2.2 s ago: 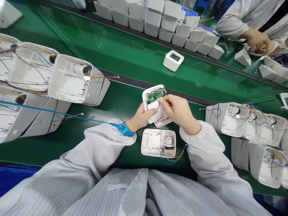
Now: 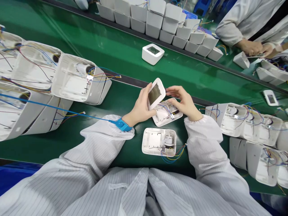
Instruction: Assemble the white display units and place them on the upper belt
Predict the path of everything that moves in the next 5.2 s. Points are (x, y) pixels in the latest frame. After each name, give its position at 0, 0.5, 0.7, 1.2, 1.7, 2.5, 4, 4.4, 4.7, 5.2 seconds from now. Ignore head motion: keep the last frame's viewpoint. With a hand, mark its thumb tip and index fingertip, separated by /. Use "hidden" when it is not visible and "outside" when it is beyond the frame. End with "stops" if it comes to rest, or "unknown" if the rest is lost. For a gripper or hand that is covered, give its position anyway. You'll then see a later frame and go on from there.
white display front panel with circuit board: (156, 94) (155, 96) (154, 96) (155, 96) (157, 96) (157, 95) (166, 111) (166, 111) (165, 110) (162, 104)
white base housing with pump and wires: (167, 112) (165, 114) (165, 114) (165, 114) (165, 114) (165, 114) (165, 114) (166, 114) (165, 113) (162, 101)
left hand: (160, 111)/(153, 83) (158, 113)/(161, 94) (157, 114)/(160, 93) (158, 115)/(161, 94) (159, 113)/(163, 94) (159, 110)/(163, 94) (161, 124)/(172, 104) (162, 127)/(171, 103) (162, 125)/(170, 102) (162, 101)/(161, 93)
right hand: (167, 100)/(166, 91) (163, 104)/(162, 105) (162, 103)/(162, 103) (159, 101)/(158, 102) (161, 101)/(158, 103) (163, 109)/(160, 111) (174, 98)/(170, 97) (163, 97)/(161, 93) (162, 98)/(161, 94) (171, 93)/(168, 88)

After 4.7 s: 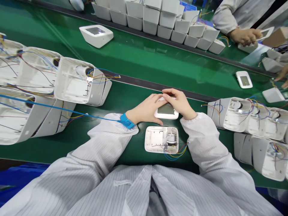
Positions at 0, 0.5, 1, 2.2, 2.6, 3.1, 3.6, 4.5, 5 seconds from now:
white display front panel with circuit board: (166, 108) (148, 101) (147, 105) (151, 95) (152, 100) (178, 81) (160, 54) stops
white base housing with pump and wires: (166, 111) (161, 99) (161, 99) (159, 88) (156, 93) (180, 83) (158, 59) stops
white base housing with pump and wires: (162, 140) (162, 140) (162, 140) (162, 140) (162, 140) (162, 140) (162, 138) (164, 129) (165, 135)
white display front panel with circuit board: (244, 80) (244, 80) (244, 80) (244, 80) (244, 80) (244, 80) (244, 80) (173, 76) (147, 110)
left hand: (163, 123)/(171, 100) (162, 99)/(161, 91) (163, 100)/(161, 100) (160, 100)/(150, 77) (164, 103)/(155, 87) (162, 121)/(166, 114) (162, 126)/(166, 125) (163, 117)/(164, 106) (152, 113)/(166, 105)
right hand: (162, 96)/(161, 92) (170, 90)/(168, 85) (172, 90)/(168, 91) (163, 99)/(169, 88) (162, 100)/(160, 90) (189, 81)/(186, 80) (184, 77)/(186, 76) (188, 80)/(186, 76) (191, 130)/(187, 132)

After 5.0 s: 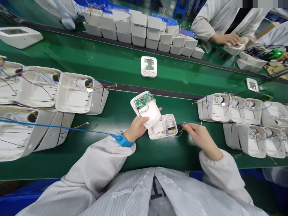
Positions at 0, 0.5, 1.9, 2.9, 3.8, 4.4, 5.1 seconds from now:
white display front panel with circuit board: (146, 109) (149, 114) (160, 120) (159, 123) (160, 116) (154, 111) (155, 110)
left hand: (149, 113)/(161, 105) (149, 115)/(159, 109) (160, 128)/(161, 122) (161, 131)/(165, 121) (162, 133)/(160, 103) (152, 126)/(154, 107) (151, 128)/(154, 108)
right hand: (186, 125)/(182, 128) (169, 115)/(167, 115) (164, 120)/(164, 124) (164, 123)/(164, 110) (157, 125)/(155, 126) (157, 117)/(156, 117) (156, 117)/(156, 118)

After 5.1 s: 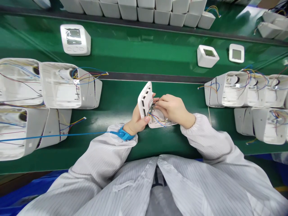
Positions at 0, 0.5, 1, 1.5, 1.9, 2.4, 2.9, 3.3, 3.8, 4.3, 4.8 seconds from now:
white base housing with pump and wires: (162, 118) (162, 118) (162, 118) (162, 118) (162, 118) (162, 118) (169, 118) (164, 109) (166, 110) (163, 107) (161, 97)
white display front panel with circuit board: (145, 100) (152, 101) (158, 102) (155, 101) (160, 104) (174, 113) (176, 116) (168, 115) (171, 118) (165, 113) (160, 97)
left hand: (149, 119)/(152, 97) (152, 119)/(157, 97) (155, 119)/(157, 97) (154, 119)/(157, 97) (158, 121)/(157, 96) (163, 125)/(168, 102) (165, 130)/(170, 106) (161, 112)/(159, 99) (161, 113)/(162, 107) (156, 107)/(158, 103) (143, 98)/(146, 92)
right hand: (155, 106)/(156, 108) (156, 106)/(156, 108) (155, 106)/(156, 107) (162, 118)/(165, 123) (161, 110)/(160, 113) (165, 108)/(161, 108) (164, 100)/(161, 95) (166, 101)/(165, 93) (166, 102)/(166, 100) (163, 101)/(165, 97) (161, 106)/(160, 97)

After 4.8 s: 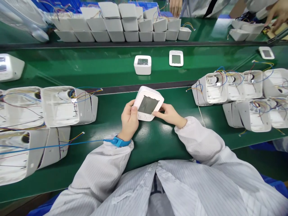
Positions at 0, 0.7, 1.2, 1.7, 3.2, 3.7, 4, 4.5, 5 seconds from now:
white base housing with pump and wires: (150, 103) (149, 111) (150, 102) (136, 64) stops
white display front panel with circuit board: (148, 104) (150, 117) (150, 110) (135, 60) stops
white display front panel with circuit board: (176, 58) (176, 58) (176, 58) (176, 58) (158, 109) (161, 111) (162, 111) (142, 103) (163, 109)
white base housing with pump and wires: (275, 83) (275, 83) (275, 83) (275, 83) (275, 83) (277, 83) outside (172, 115) (164, 121)
left hand: (136, 107)/(138, 101) (152, 118)/(141, 106) (150, 113)/(139, 98) (152, 113)/(152, 109) (133, 105)/(148, 100) (137, 104)/(151, 101) (143, 107)/(154, 102) (130, 106)/(137, 96) (151, 116)/(152, 104)
right hand: (153, 111)/(152, 104) (152, 118)/(149, 107) (156, 109)/(154, 98) (157, 83)/(155, 79) (179, 104)/(175, 98) (273, 93)/(276, 93) (287, 85)/(287, 87) (187, 124)/(185, 123) (178, 134)/(174, 132)

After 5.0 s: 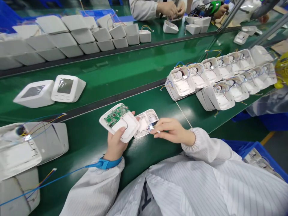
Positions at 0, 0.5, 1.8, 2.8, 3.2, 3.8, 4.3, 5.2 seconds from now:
white display front panel with circuit board: (119, 122) (125, 125) (131, 126) (131, 127) (134, 120) (126, 119) (123, 119) (120, 121)
left hand: (126, 127)/(126, 114) (128, 129)/(130, 117) (133, 134)/(133, 120) (130, 133)/(132, 121) (100, 132)/(121, 116) (134, 133)/(122, 110) (127, 136)/(129, 114) (122, 139)/(127, 117)
right hand: (156, 137)/(151, 136) (131, 128)/(133, 125) (131, 126)/(137, 126) (130, 124)/(127, 111) (131, 121)/(133, 119) (139, 114)/(141, 115) (140, 117)/(141, 119) (132, 122)/(133, 121)

